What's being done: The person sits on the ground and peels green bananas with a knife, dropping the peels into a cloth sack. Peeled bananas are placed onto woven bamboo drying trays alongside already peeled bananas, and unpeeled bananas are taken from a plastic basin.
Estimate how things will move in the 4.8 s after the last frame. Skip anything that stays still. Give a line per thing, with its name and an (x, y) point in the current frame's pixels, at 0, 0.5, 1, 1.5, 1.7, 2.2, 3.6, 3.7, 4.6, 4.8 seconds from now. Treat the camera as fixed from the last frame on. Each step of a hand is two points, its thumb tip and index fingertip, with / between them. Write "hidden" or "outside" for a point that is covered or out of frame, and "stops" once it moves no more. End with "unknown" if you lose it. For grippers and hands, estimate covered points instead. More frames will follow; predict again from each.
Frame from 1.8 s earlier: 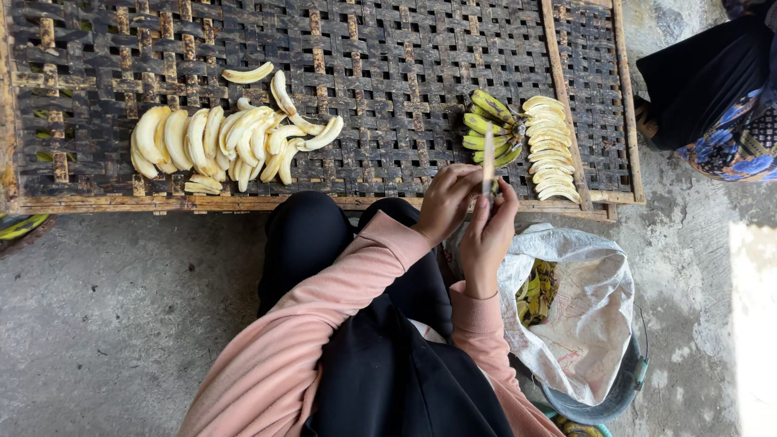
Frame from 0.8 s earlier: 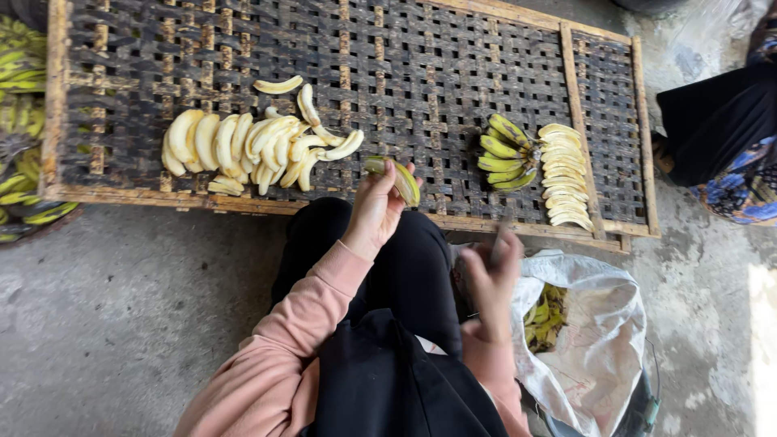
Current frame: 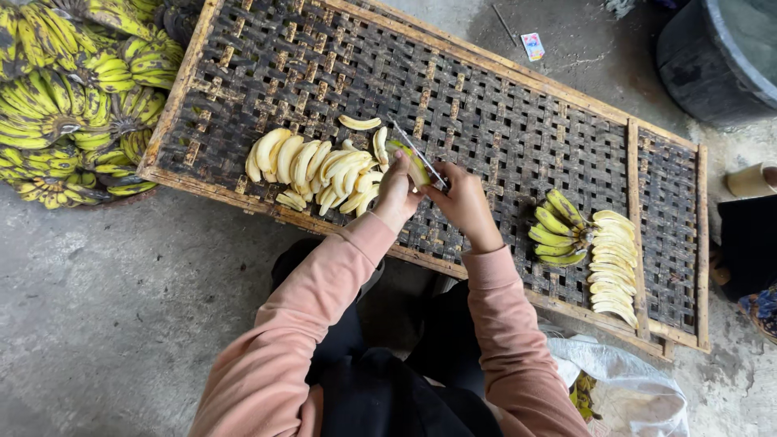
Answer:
kitchen knife: (419, 155) (451, 129) (484, 133) (597, 205) (697, 377) (517, 231) (449, 215) (423, 206) (429, 216) (433, 202)
single banana: (409, 163) (421, 151) (446, 161) (435, 202) (430, 181) (459, 201) (416, 176) (410, 172) (426, 194) (429, 200)
banana peel: hidden hidden hidden (544, 194) (644, 334) hidden hidden hidden hidden hidden
left hand: (396, 149)/(413, 148) (410, 140)/(424, 138) (441, 157)/(460, 192) (459, 178)/(473, 182) (436, 151)/(454, 156) (464, 169)/(494, 176) (406, 143)/(422, 141) (398, 140)/(415, 140) (414, 159)/(429, 164) (419, 167)/(436, 171)
right hand: (423, 187)/(433, 166) (432, 164)/(439, 150) (466, 153)/(463, 156) (572, 210)/(556, 210) (660, 355)/(665, 354) (483, 252)/(513, 226) (456, 239)/(462, 210) (427, 226)/(433, 196) (428, 220)/(435, 192) (434, 217)/(437, 190)

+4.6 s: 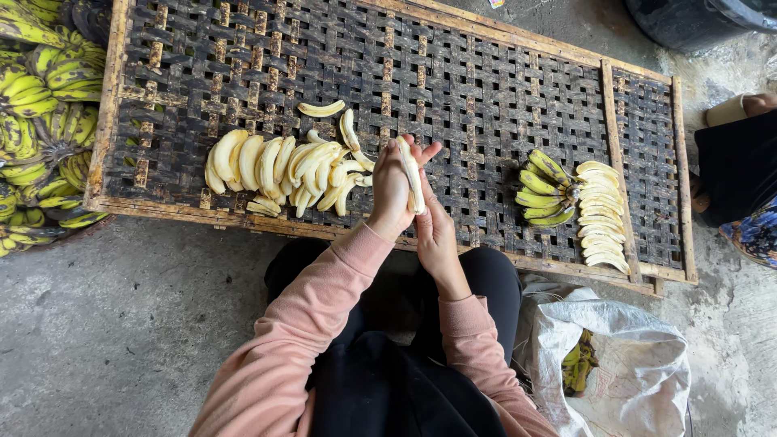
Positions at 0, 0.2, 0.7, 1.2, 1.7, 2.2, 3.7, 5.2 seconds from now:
kitchen knife: (420, 200) (423, 185) (429, 147) (556, 146) (558, 137) (582, 172) (452, 115) (517, 251)
small bunch of green bananas: (546, 189) (546, 189) (546, 189) (536, 185) (531, 187) (547, 215) stops
single banana: (412, 175) (416, 181) (409, 153) (380, 171) hidden hidden (361, 199) (361, 199)
single banana: hidden hidden hidden hidden hidden (602, 133) (456, 141) (485, 219)
left hand: (393, 140)/(411, 143) (400, 148)/(420, 149) (425, 158)/(426, 154) (375, 178)/(372, 151) (398, 136)/(382, 117) (439, 143)/(425, 112) (439, 147)/(445, 124) (477, 209)/(486, 204)
right hand: (420, 205)/(422, 174) (425, 200)/(424, 171) (436, 165)/(451, 124) (537, 166)/(558, 162) (545, 144)/(563, 139) (617, 120)/(598, 122) (459, 153)/(474, 131) (495, 260)/(518, 244)

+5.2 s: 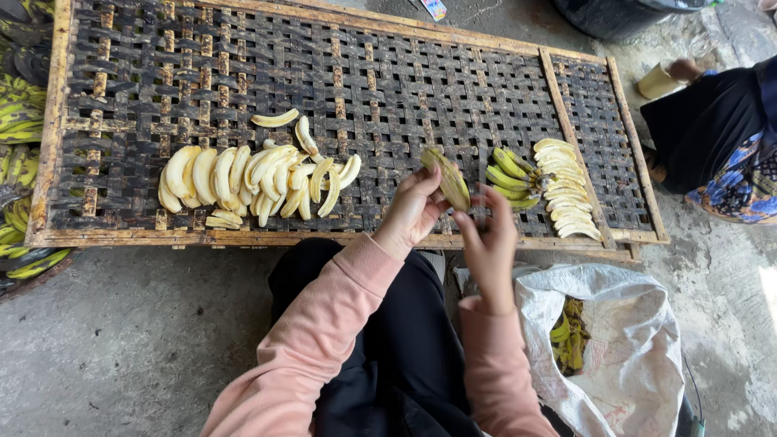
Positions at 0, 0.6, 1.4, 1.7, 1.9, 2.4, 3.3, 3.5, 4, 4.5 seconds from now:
kitchen knife: (481, 200) (463, 141) (688, 258) (611, 288) (513, 196) (512, 136) (661, 376) (590, 329) (380, 191) (372, 188)
single banana: (447, 178) (420, 145) (407, 133) (390, 157) (395, 175) (403, 178) (384, 162) (388, 167) (358, 151) (351, 152)
left hand: (437, 169)/(445, 165) (406, 139)/(418, 127) (421, 146)/(409, 132) (384, 127)/(394, 131) (390, 134)/(406, 164) (402, 133)/(415, 167) (370, 129)/(389, 121) (371, 133)/(386, 127) (335, 127)/(357, 116) (328, 130)/(348, 121)
right hand: (462, 214)/(481, 194) (446, 151)/(433, 160) (643, 276)/(640, 285) (583, 272)/(622, 262) (478, 220)/(501, 196) (472, 156)/(484, 138) (660, 351)/(721, 370) (645, 306)/(685, 296) (397, 217)/(383, 187) (390, 216)/(381, 187)

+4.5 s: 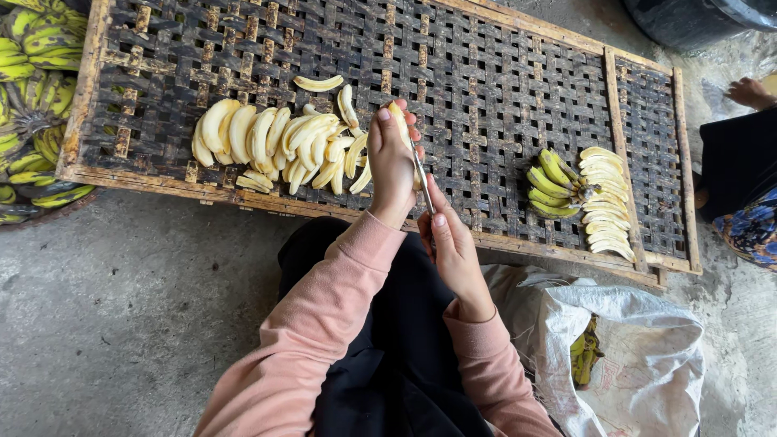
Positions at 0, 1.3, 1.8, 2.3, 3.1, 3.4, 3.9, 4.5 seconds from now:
kitchen knife: (421, 182) (451, 90) (529, 186) (548, 182) (604, 190) (533, 142) (471, 42) (438, 111)
single banana: (403, 140) (388, 101) hidden hidden hidden hidden hidden hidden
single banana: hidden hidden hidden hidden (600, 168) (501, 127) (392, 60) (417, 94)
left hand: (384, 112)/(405, 104) (401, 117)/(387, 106) (397, 126)/(373, 81) (404, 127)/(391, 88) (462, 129)/(448, 98) (503, 151)/(495, 141) (392, 73)/(388, 41) (412, 117)/(429, 89)
right hand: (436, 216)/(429, 182) (459, 122)/(487, 89) (520, 217)/(539, 208) (553, 211)/(561, 198) (607, 174)/(593, 161) (492, 161)/(502, 142) (480, 65)/(471, 28) (454, 140)/(460, 94)

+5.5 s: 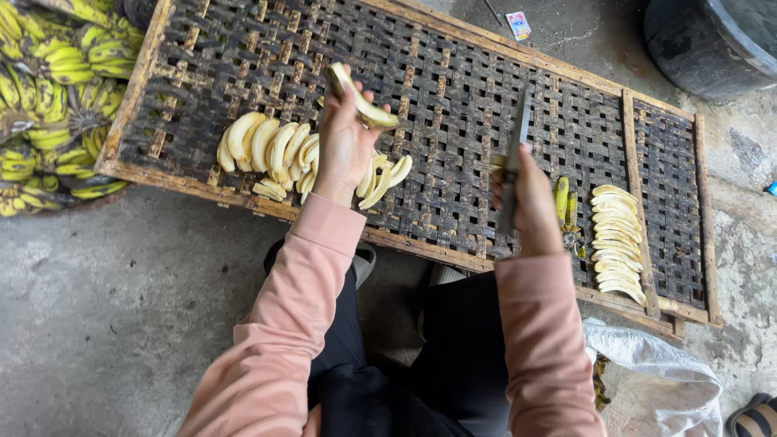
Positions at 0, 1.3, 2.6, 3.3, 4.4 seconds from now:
kitchen knife: (516, 158) (631, 331) (658, 422) outside (551, 357)
single banana: (361, 102) (557, 320) (606, 369) (602, 375) (561, 316)
left hand: (349, 88)/(350, 66) (558, 333)/(586, 308) (608, 359)/(609, 331) (585, 388)/(614, 368) (576, 277)/(590, 293)
right hand: (523, 143)/(498, 164) (577, 325)/(589, 319) (611, 414)/(623, 410) outside (551, 383)/(571, 351)

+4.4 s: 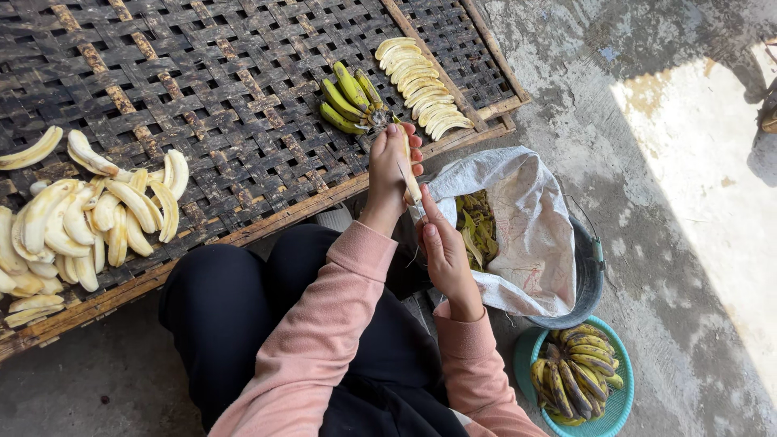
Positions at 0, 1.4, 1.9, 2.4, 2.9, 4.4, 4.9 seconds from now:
kitchen knife: (414, 206) (296, 83) (293, 70) (290, 102) (388, 130) (526, 207) (512, 224)
small bunch of green bananas: (353, 101) (353, 101) (350, 87) (349, 89) (328, 143) stops
single banana: (406, 168) (141, 109) hidden hidden hidden hidden hidden
single banana: hidden hidden hidden hidden (351, 132) (475, 183) (459, 154)
left hand: (392, 126)/(411, 131) (162, 128)/(129, 111) (183, 93)/(136, 68) (200, 96)/(162, 73) (262, 116)/(230, 76) (478, 192)/(493, 189) (463, 164)/(465, 141)
right hand: (425, 226)/(425, 189) (304, 112)/(323, 74) (314, 86)/(324, 57) (307, 108)/(311, 89) (375, 121)/(369, 111) (543, 216)/(496, 225) (530, 219)/(501, 227)

